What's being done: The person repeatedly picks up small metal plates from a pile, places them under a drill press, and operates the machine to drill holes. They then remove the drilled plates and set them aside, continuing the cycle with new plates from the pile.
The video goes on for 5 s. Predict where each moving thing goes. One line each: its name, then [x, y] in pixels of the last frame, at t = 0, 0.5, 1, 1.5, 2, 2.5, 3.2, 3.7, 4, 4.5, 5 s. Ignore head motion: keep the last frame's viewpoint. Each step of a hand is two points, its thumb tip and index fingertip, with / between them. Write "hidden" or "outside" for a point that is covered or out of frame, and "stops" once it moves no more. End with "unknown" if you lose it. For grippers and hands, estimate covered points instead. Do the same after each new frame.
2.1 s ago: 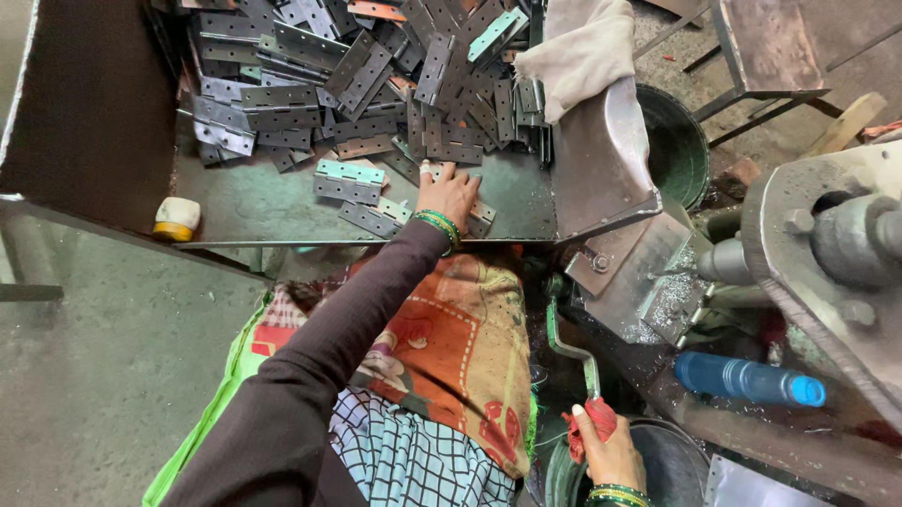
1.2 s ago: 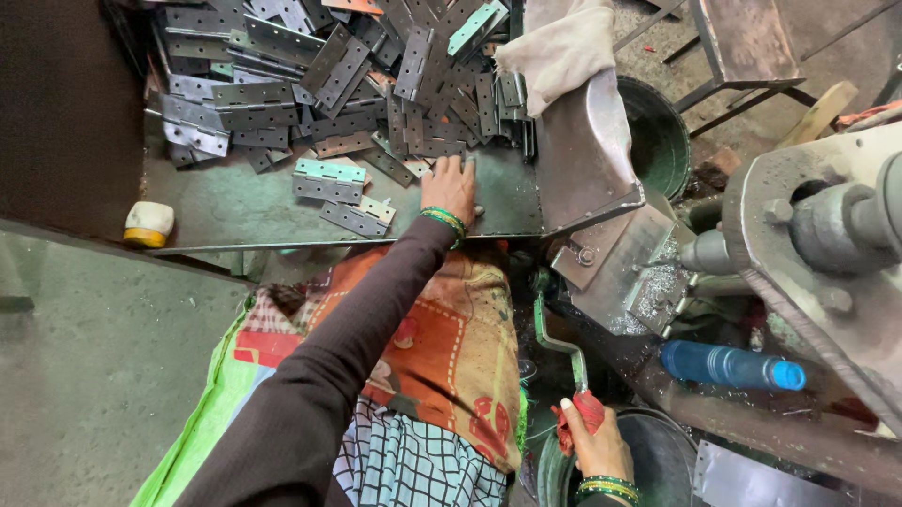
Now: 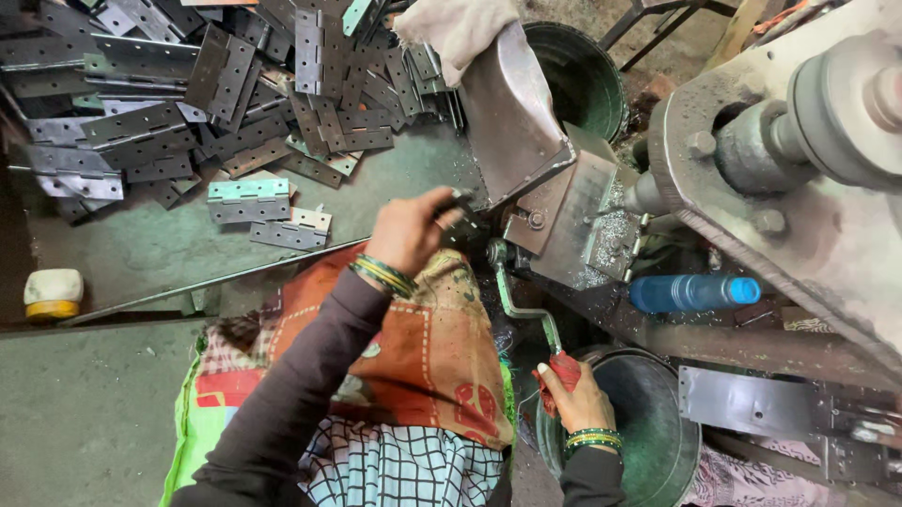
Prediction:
metal feed lever with red grip: [548, 327] [552, 333] [550, 335] [564, 330] [546, 336] [533, 342] [541, 336] [534, 336] [550, 330] [542, 330] [536, 337]
steel hinge plate: [458, 204] [559, 245] [566, 233] [569, 237] [569, 233] [567, 232] [573, 215] [574, 217] [577, 206] [579, 199] [583, 183]
left hand: [457, 215]/[452, 200] [549, 298]/[566, 262] [561, 269]/[565, 231] [556, 268]/[563, 234] [559, 265]/[566, 232] [555, 265]/[560, 242] [562, 247]/[570, 220] [560, 248]/[566, 226] [563, 242]/[568, 219] [564, 235]/[569, 212] [569, 222]/[575, 204]
right hand: [542, 367]/[569, 367] [542, 367]/[569, 367] [543, 371]/[565, 372] [556, 363]/[584, 367] [536, 361]/[537, 366] [518, 362]/[532, 365] [528, 363]/[534, 359] [517, 366]/[532, 368] [547, 371]/[555, 381] [531, 363]/[535, 366] [522, 368]/[536, 370]

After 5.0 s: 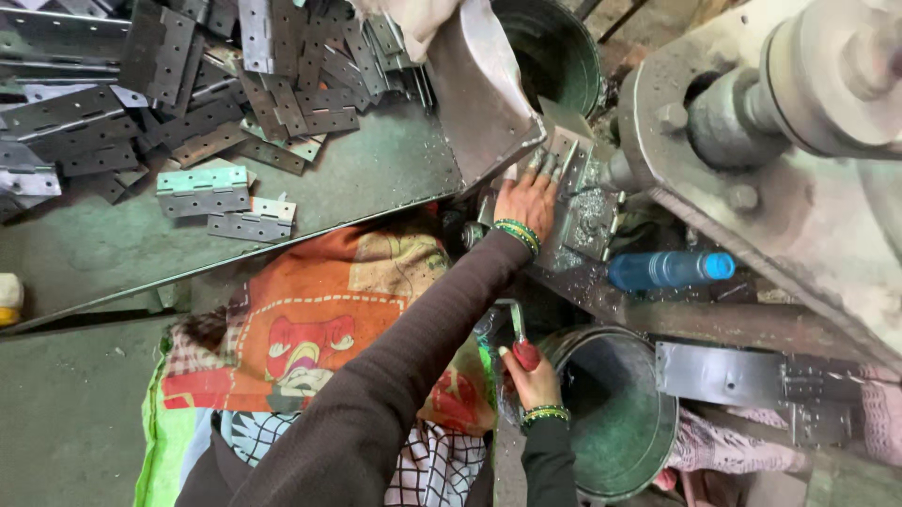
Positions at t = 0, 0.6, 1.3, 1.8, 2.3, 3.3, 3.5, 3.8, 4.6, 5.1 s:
steel hinge plate: [560, 159] [561, 163] [545, 245] [548, 211] [539, 211] [540, 209] [542, 206] [547, 190] stops
left hand: [547, 201]/[553, 182] [551, 195]/[555, 173] [516, 266]/[538, 250] [562, 259]/[568, 228] [532, 246]/[537, 215] [527, 249]/[536, 225] [528, 242]/[536, 216] [539, 229]/[543, 204] [531, 237]/[541, 207] [535, 237]/[539, 213]
right hand: [504, 351]/[518, 351] [503, 350]/[512, 351] [518, 344]/[538, 354] [521, 348]/[532, 356] [523, 347]/[526, 355] [496, 344]/[517, 341] [516, 348]/[532, 351] [503, 348]/[523, 344] stops

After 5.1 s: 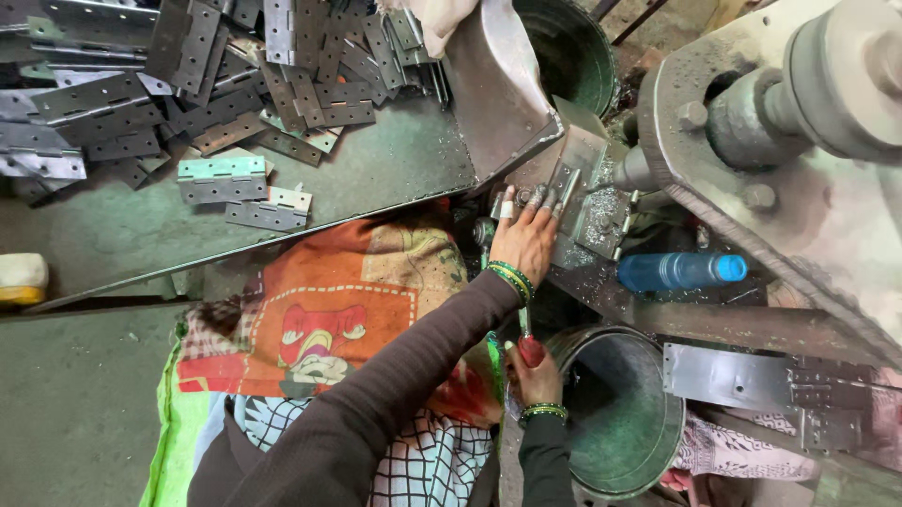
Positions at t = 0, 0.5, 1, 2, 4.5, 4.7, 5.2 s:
metal feed lever with red grip: [526, 323] [528, 315] [536, 310] [533, 308] [520, 284] [530, 295] [532, 310]
steel hinge plate: [562, 193] [567, 178] [568, 169] [546, 179] hidden hidden hidden
shiny steel hinge plate: [223, 179] [223, 179] [223, 179] [223, 179] [289, 153] [290, 148] [559, 220]
left hand: [548, 236]/[552, 213] [550, 219]/[557, 193] [553, 220]/[559, 195] [550, 219]/[559, 190] [304, 160]/[309, 138] [304, 180]/[295, 140] [542, 260]/[562, 239]
right hand: [507, 348]/[525, 346] [519, 348]/[532, 353] [531, 351]/[553, 354] [522, 342]/[532, 355] [497, 289]/[515, 300] [511, 320]/[529, 332] [520, 341]/[535, 344]

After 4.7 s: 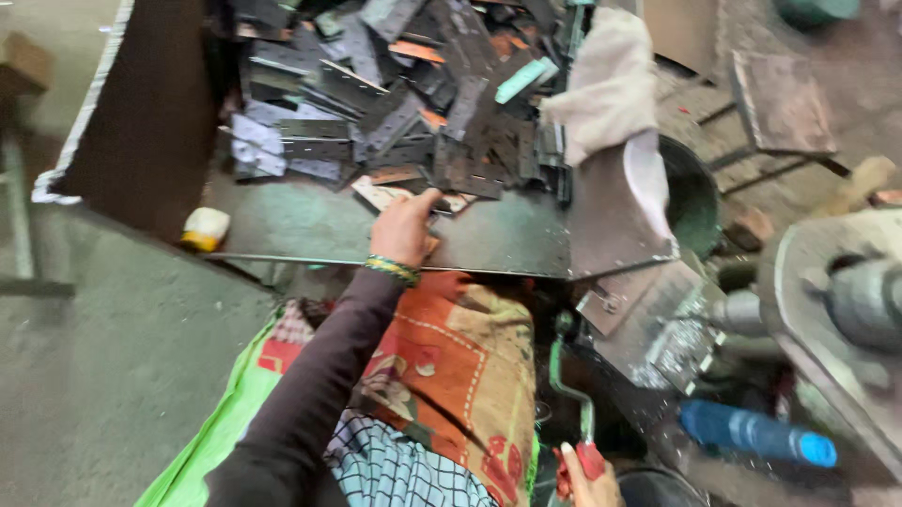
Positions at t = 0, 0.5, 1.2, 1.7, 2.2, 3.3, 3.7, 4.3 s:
metal feed lever with red grip: [586, 411] [583, 427] [572, 433] [589, 433] [599, 432] [589, 429] [581, 428] [571, 427]
shiny steel hinge plate: [434, 207] [646, 346] [643, 333] [651, 328] [652, 325] [660, 307] [666, 304] [665, 299]
left hand: [429, 234]/[436, 202] [619, 379]/[645, 365] [628, 363]/[633, 340] [632, 354]/[644, 326] [632, 355]/[644, 329] [640, 336]/[648, 318] [645, 330]/[656, 314] [645, 329]/[654, 311]
right hand: [560, 429]/[574, 449] [562, 455]/[576, 465] [554, 453]/[577, 458] [572, 457]/[606, 474] [584, 468]/[599, 491] [571, 459]/[569, 473] [559, 455]/[567, 483] [548, 450]/[560, 458]

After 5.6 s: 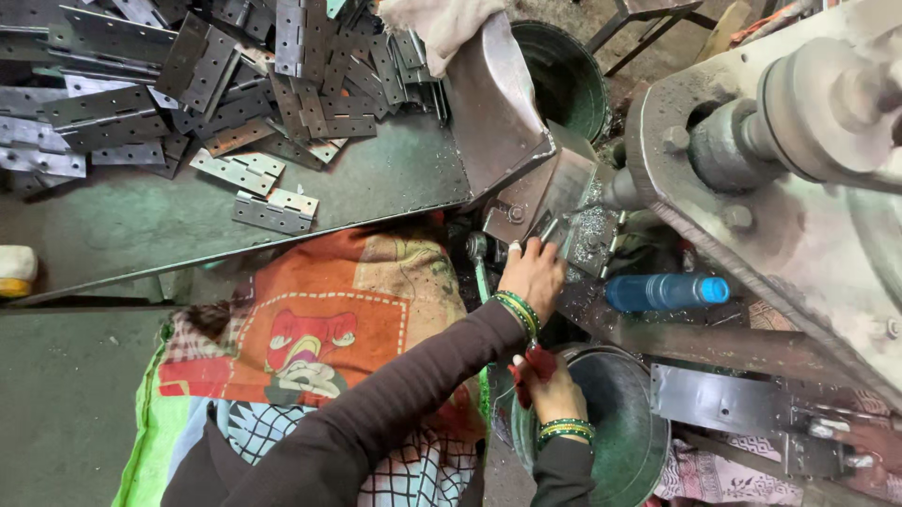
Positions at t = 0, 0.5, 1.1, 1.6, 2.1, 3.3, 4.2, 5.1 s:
metal feed lever with red grip: [530, 348] [531, 329] [531, 331] [530, 329] [521, 330] [522, 321] stops
shiny steel hinge plate: [545, 230] [545, 227] [556, 214] [559, 209] [562, 197] [480, 228] hidden hidden
steel hinge plate: [275, 211] [275, 211] [275, 211] [275, 211] [275, 211] [275, 211] [296, 199] [323, 199]
left hand: [554, 286]/[558, 263] [536, 256]/[540, 236] [544, 246]/[549, 226] [542, 243]/[547, 232] [542, 241]/[550, 217] [479, 267]/[485, 249] [291, 200]/[251, 161] [315, 216]/[284, 177]
right hand: [521, 361]/[542, 361] [522, 362]/[546, 368] [521, 367]/[547, 370] [524, 368]/[545, 375] [505, 359]/[512, 371] [510, 357]/[526, 372] stops

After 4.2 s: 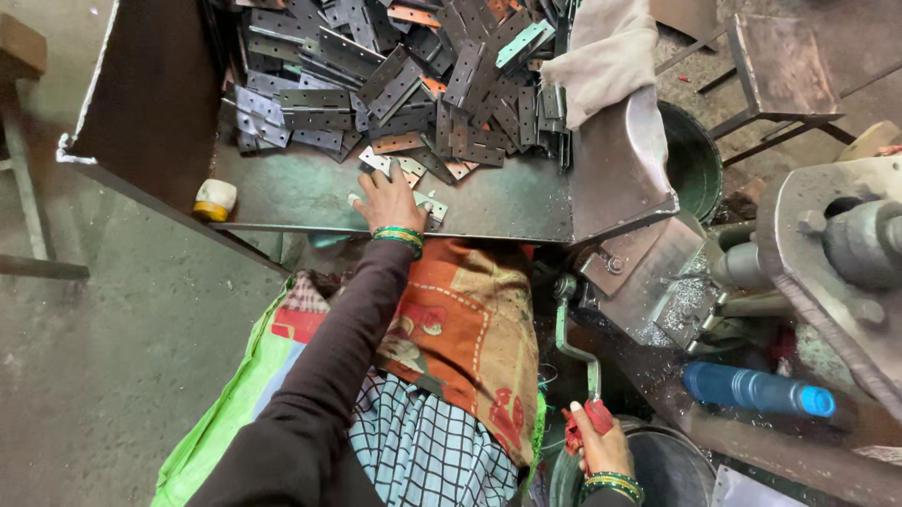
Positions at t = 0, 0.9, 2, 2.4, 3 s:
steel hinge plate: [421, 210] [444, 215] [507, 220] [501, 180] [559, 224]
left hand: [415, 210]/[396, 171] [430, 229]/[418, 190] [507, 218]/[503, 197] [514, 201]/[508, 179] [556, 240]/[558, 221]

